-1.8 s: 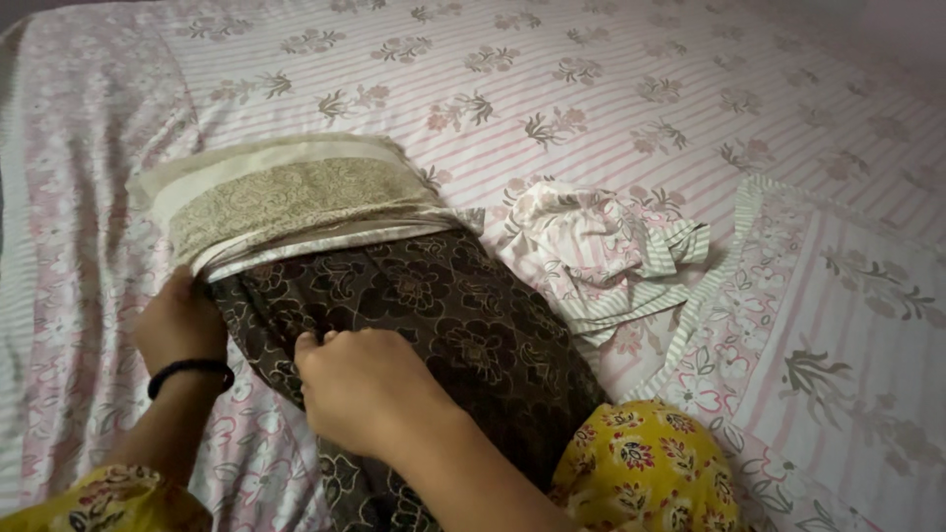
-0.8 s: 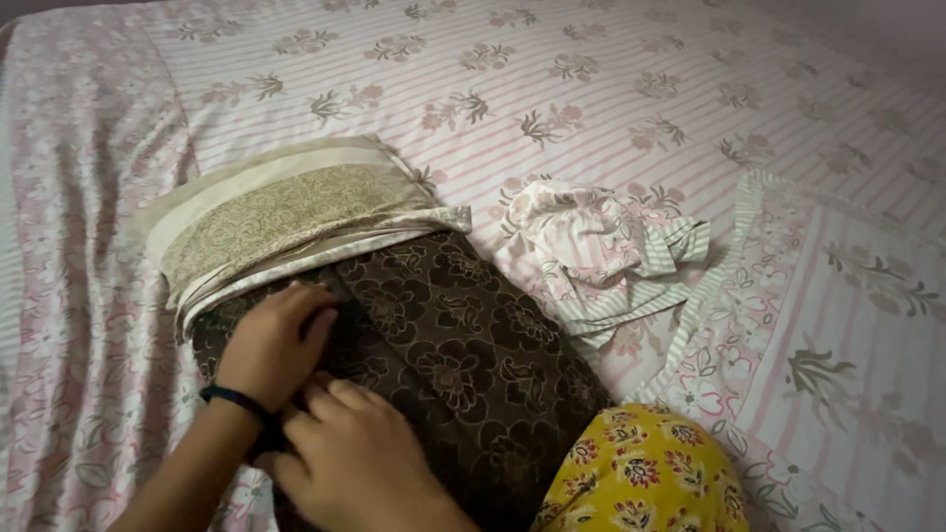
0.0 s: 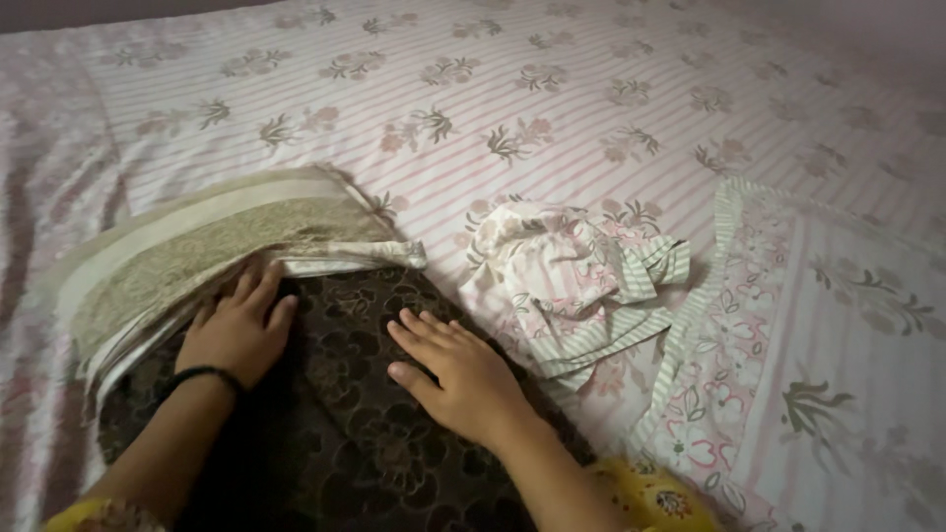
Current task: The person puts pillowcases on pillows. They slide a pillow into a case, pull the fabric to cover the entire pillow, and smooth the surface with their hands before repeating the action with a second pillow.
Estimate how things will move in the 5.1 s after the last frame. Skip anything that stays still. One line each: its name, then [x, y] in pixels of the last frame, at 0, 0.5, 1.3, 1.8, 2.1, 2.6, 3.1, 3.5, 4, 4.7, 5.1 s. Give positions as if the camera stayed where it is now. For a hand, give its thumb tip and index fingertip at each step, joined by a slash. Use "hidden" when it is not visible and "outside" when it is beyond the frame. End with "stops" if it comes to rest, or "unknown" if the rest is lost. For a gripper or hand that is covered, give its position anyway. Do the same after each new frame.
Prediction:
dark brown floral pillow: [340, 392] [330, 389] [352, 369] [353, 363] [355, 363] [350, 361] [347, 351] [344, 352] [331, 368] [310, 452] [293, 477]
cream and olive striped pillowcase: [222, 248] [226, 250] [251, 236] [234, 236] [232, 233] [217, 230] [228, 224] [233, 210] [205, 199] [90, 190] [49, 188]
left hand: [290, 302]/[273, 260] [347, 334]/[344, 295] [412, 276]/[411, 265] [389, 261]/[391, 254] [385, 246]/[386, 247] [363, 249]/[374, 235] [379, 238]/[375, 242] [375, 234]/[368, 241] [353, 237]/[346, 241] [270, 261]/[284, 242] [226, 228]/[242, 196]
right hand: [394, 367]/[396, 322] [429, 324]/[469, 309] [420, 337]/[443, 311] [418, 339]/[442, 323] [417, 341]/[434, 324] [413, 343]/[432, 326] [419, 327]/[441, 312] [388, 291]/[421, 242] [348, 291]/[390, 262] [250, 340]/[300, 316] [176, 389]/[251, 350]

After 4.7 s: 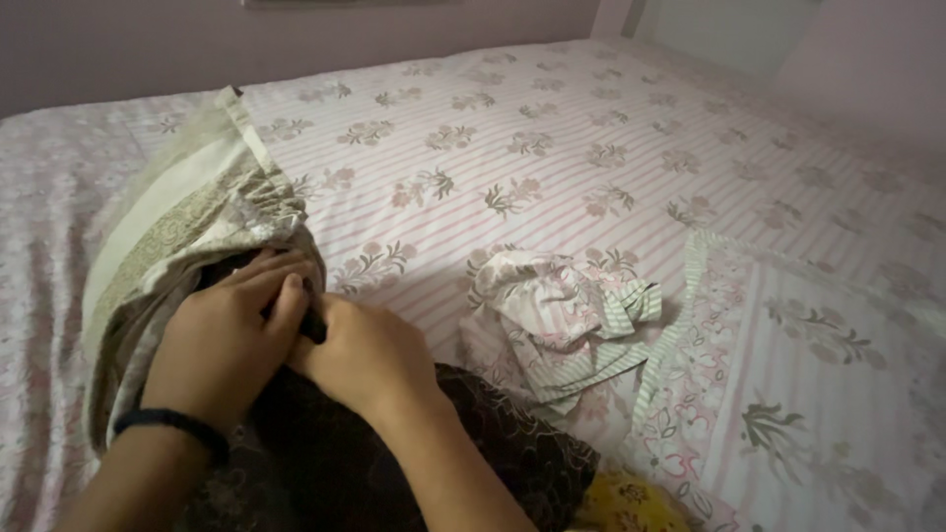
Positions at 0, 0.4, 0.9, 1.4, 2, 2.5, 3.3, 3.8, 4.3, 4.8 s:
dark brown floral pillow: [318, 436] [304, 457] [281, 457] [283, 447] [261, 463] [287, 457] [370, 420] [398, 442] [374, 457] [380, 438]
cream and olive striped pillowcase: [174, 229] [139, 229] [100, 221] [64, 204] outside [66, 194] [174, 264] [204, 306] [203, 312] [180, 335]
left hand: [296, 282]/[306, 270] [262, 258]/[273, 236] [215, 220]/[223, 183] [172, 202]/[174, 163] [67, 297]/[75, 238] [79, 383]/[30, 317] [169, 397]/[166, 366] [230, 436]/[224, 371] [168, 499]/[158, 453] [197, 437]/[156, 418]
right hand: [277, 343]/[314, 330] [225, 373]/[277, 352] [170, 382]/[224, 359] [122, 394]/[186, 374] [121, 412]/[210, 389] [149, 394]/[229, 379] outside outside/[207, 489] outside/[198, 478] outside/[246, 505]

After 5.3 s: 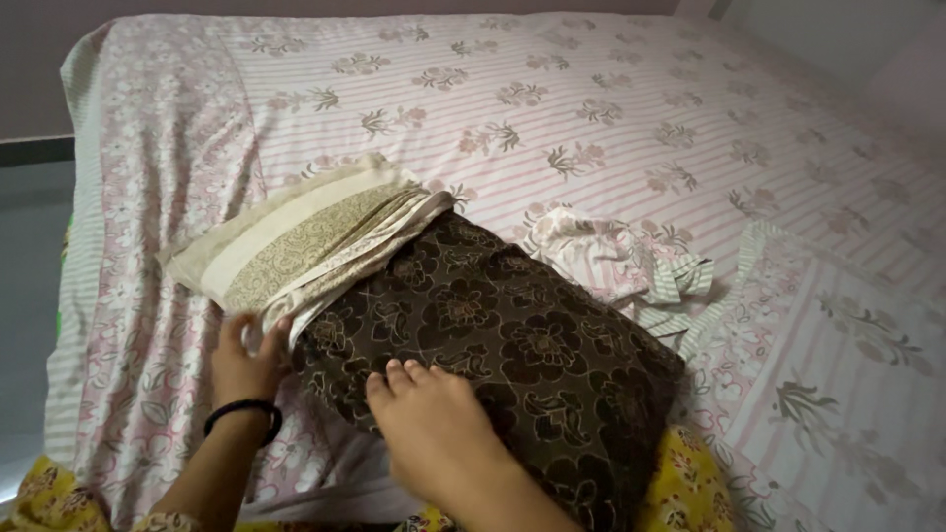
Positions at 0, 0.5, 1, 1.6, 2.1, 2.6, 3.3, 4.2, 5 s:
dark brown floral pillow: [476, 340] [472, 338] [484, 334] [486, 334] [465, 337] [454, 351] [456, 350] [475, 357] [472, 359]
cream and olive striped pillowcase: [310, 244] [308, 241] [309, 242] [307, 246] [283, 252] [266, 264] [259, 254] [275, 264] [271, 262]
left hand: [282, 325]/[259, 319] [287, 344]/[257, 339] [300, 358]/[296, 348] [289, 359]/[270, 360] [249, 362]/[220, 362] [221, 368]/[190, 371] [198, 356]/[183, 363] [226, 374]/[199, 345] [208, 374]/[198, 378]
right hand: [407, 427]/[380, 373] [327, 412]/[337, 332] [336, 373]/[336, 347] [329, 386]/[333, 385] [315, 413]/[314, 413] [312, 437]/[309, 439] [308, 446]/[314, 428] [280, 398]/[271, 348] [275, 397]/[264, 387]

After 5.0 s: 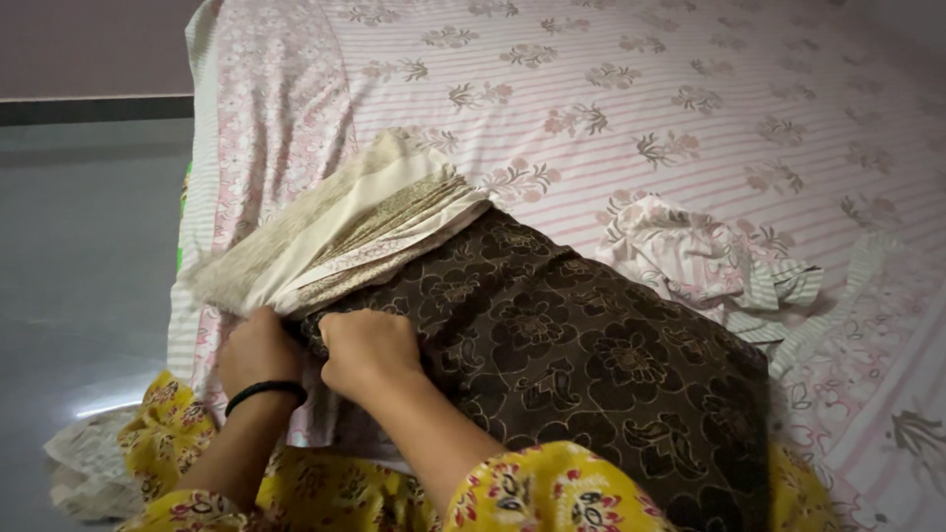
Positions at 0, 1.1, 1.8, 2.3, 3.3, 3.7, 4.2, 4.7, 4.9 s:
dark brown floral pillow: [532, 347] [507, 348] [463, 329] [467, 324] [514, 353] [513, 369] [519, 363] [514, 350] [500, 344]
cream and olive striped pillowcase: [347, 229] [319, 231] [302, 233] [323, 232] [289, 223] [265, 186] [247, 173] [205, 172] [177, 183]
left hand: [283, 328]/[275, 331] [268, 296]/[266, 276] [411, 249]/[400, 227] [427, 250]/[405, 225] [421, 208]/[432, 178] [393, 176]/[393, 163] [348, 144]/[367, 137] [332, 176]/[349, 164] [306, 174]/[326, 167]
right hand: [344, 358]/[335, 348] [322, 361]/[331, 345] [446, 253]/[445, 239] [479, 235]/[493, 243] [444, 232]/[477, 232] [426, 254]/[462, 251] [415, 261]/[453, 266] [415, 261]/[457, 263] [401, 253]/[443, 241]

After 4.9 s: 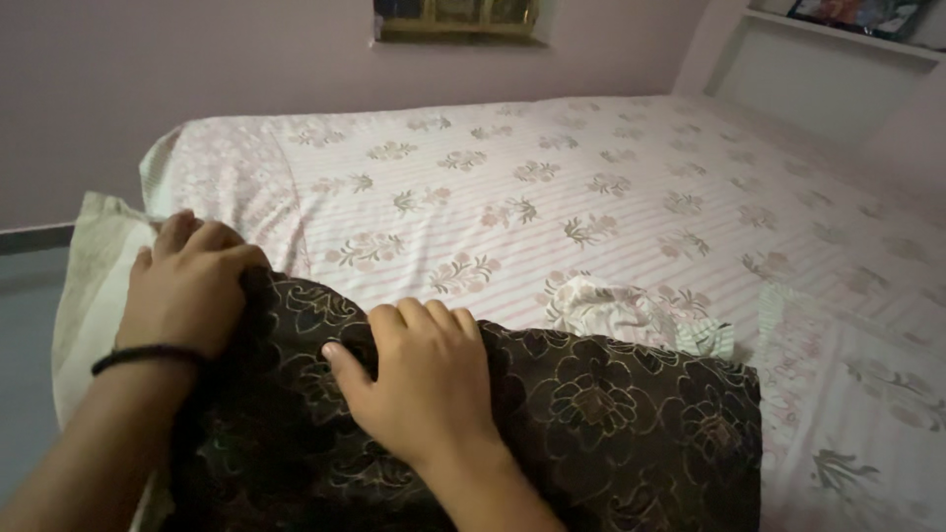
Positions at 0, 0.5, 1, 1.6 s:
dark brown floral pillow: [451, 436] [454, 433] [454, 433] [480, 443]
cream and olive striped pillowcase: [96, 303] [77, 331] [68, 320] [98, 340]
left hand: [241, 279]/[263, 269] [248, 299]/[256, 273] [217, 274]/[207, 209] [192, 244]/[182, 220]
right hand: [329, 353]/[376, 335] [241, 342]/[292, 271] [229, 377]/[308, 331] [214, 362]/[279, 352]

